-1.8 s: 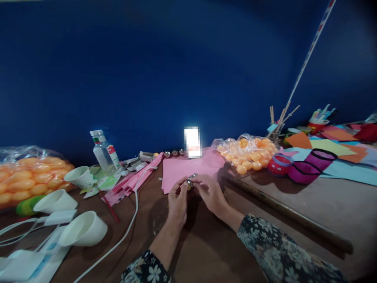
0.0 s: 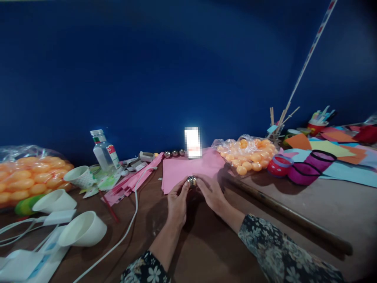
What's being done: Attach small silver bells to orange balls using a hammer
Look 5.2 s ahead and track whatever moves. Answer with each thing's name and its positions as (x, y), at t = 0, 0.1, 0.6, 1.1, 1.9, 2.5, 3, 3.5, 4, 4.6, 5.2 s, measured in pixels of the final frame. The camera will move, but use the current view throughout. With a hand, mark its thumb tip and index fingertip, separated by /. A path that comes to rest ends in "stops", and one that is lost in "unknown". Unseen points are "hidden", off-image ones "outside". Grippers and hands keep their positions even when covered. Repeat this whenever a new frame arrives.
left hand: (188, 183)/(188, 177) (188, 183)/(188, 176) (193, 185)/(190, 174) (196, 186)/(192, 175) (196, 186)/(191, 174) (191, 185)/(187, 174) (190, 184)/(187, 174) (188, 183)/(186, 174) (190, 184)/(187, 175) (188, 184)/(187, 175) (182, 180)/(181, 174)
right hand: (198, 180)/(193, 175) (198, 179)/(193, 174) (198, 179)/(192, 176) (199, 177)/(193, 180) (198, 179)/(191, 175) (196, 183)/(193, 174) (194, 186)/(192, 175) (194, 187)/(191, 177) (194, 185)/(191, 175) (195, 183)/(191, 175) (211, 167)/(207, 163)

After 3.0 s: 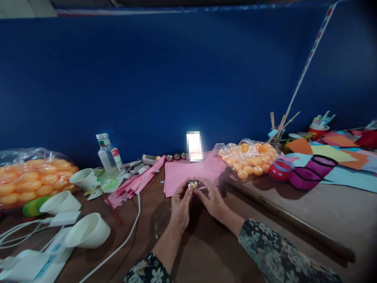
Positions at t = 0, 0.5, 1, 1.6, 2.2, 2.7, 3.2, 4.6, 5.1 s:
left hand: (192, 188)/(189, 177) (190, 187)/(188, 177) (192, 188)/(189, 178) (190, 187)/(189, 178) (184, 183)/(183, 178) (184, 184)/(185, 181) (183, 184)/(184, 180) (189, 184)/(188, 179) (189, 185)/(188, 179)
right hand: (196, 190)/(194, 179) (196, 190)/(193, 180) (196, 188)/(193, 179) (197, 187)/(193, 178) (212, 171)/(209, 167) (209, 177)/(209, 180) (208, 178)/(207, 180) (204, 187)/(202, 190) (204, 188)/(200, 186)

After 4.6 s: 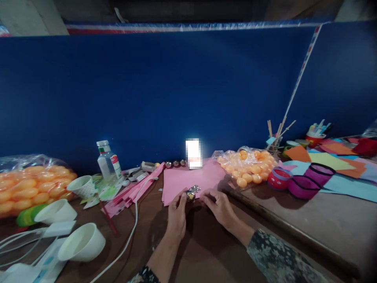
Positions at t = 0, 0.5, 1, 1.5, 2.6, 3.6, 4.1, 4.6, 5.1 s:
left hand: (188, 193)/(187, 187) (188, 194)/(187, 187) (192, 196)/(191, 188) (193, 197)/(192, 188) (194, 197)/(193, 189) stops

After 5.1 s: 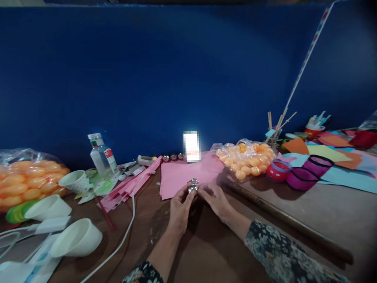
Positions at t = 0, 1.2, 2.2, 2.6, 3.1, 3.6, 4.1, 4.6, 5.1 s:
claw hammer with wooden handle: (273, 210) (273, 210) (259, 204) (246, 204) (233, 214) (233, 214) (232, 215) (234, 215) (229, 220)
left hand: (194, 192)/(192, 182) (192, 190)/(192, 183) (194, 192)/(190, 180) (200, 197)/(195, 182) (203, 198)/(199, 188) unknown
right hand: (199, 189)/(198, 192) (197, 194)/(195, 185) (246, 197)/(241, 186) (244, 199)/(236, 194) (231, 217)/(226, 212) (230, 214)/(227, 215) (231, 219)/(227, 217) stops

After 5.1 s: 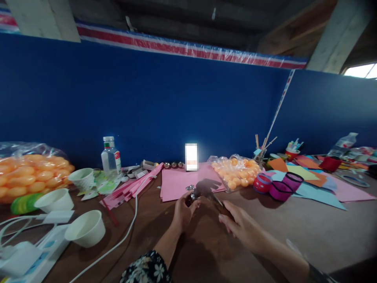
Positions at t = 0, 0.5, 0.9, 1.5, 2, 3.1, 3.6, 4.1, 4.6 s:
claw hammer with wooden handle: (223, 210) (224, 210) (228, 206) (230, 206) (226, 210) (231, 207) stops
left hand: (202, 199)/(200, 195) (201, 202)/(196, 190) (201, 201)/(197, 189) (202, 201)/(198, 187) (203, 201)/(199, 191) (201, 200)/(197, 187) (202, 201)/(197, 187) (202, 204)/(199, 191) unknown
right hand: (223, 214)/(220, 214) (223, 215)/(220, 213) (225, 212)/(222, 213) (228, 212)/(229, 216) (227, 216)/(223, 214) (231, 215)/(231, 220) (229, 216)/(226, 216) (229, 214)/(230, 219) (230, 213)/(231, 219)

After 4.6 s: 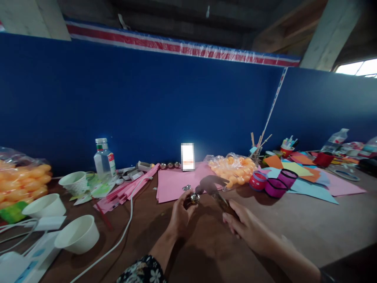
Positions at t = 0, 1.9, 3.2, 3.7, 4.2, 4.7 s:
small ball covered with silver pieces: hidden (194, 199) (188, 191) stops
claw hammer with wooden handle: (226, 207) (223, 215) (235, 200) (242, 203) (246, 204) (246, 204)
right hand: (225, 213)/(226, 219) (223, 223)/(220, 223) (229, 200)/(226, 194) (231, 199)/(228, 191) stops

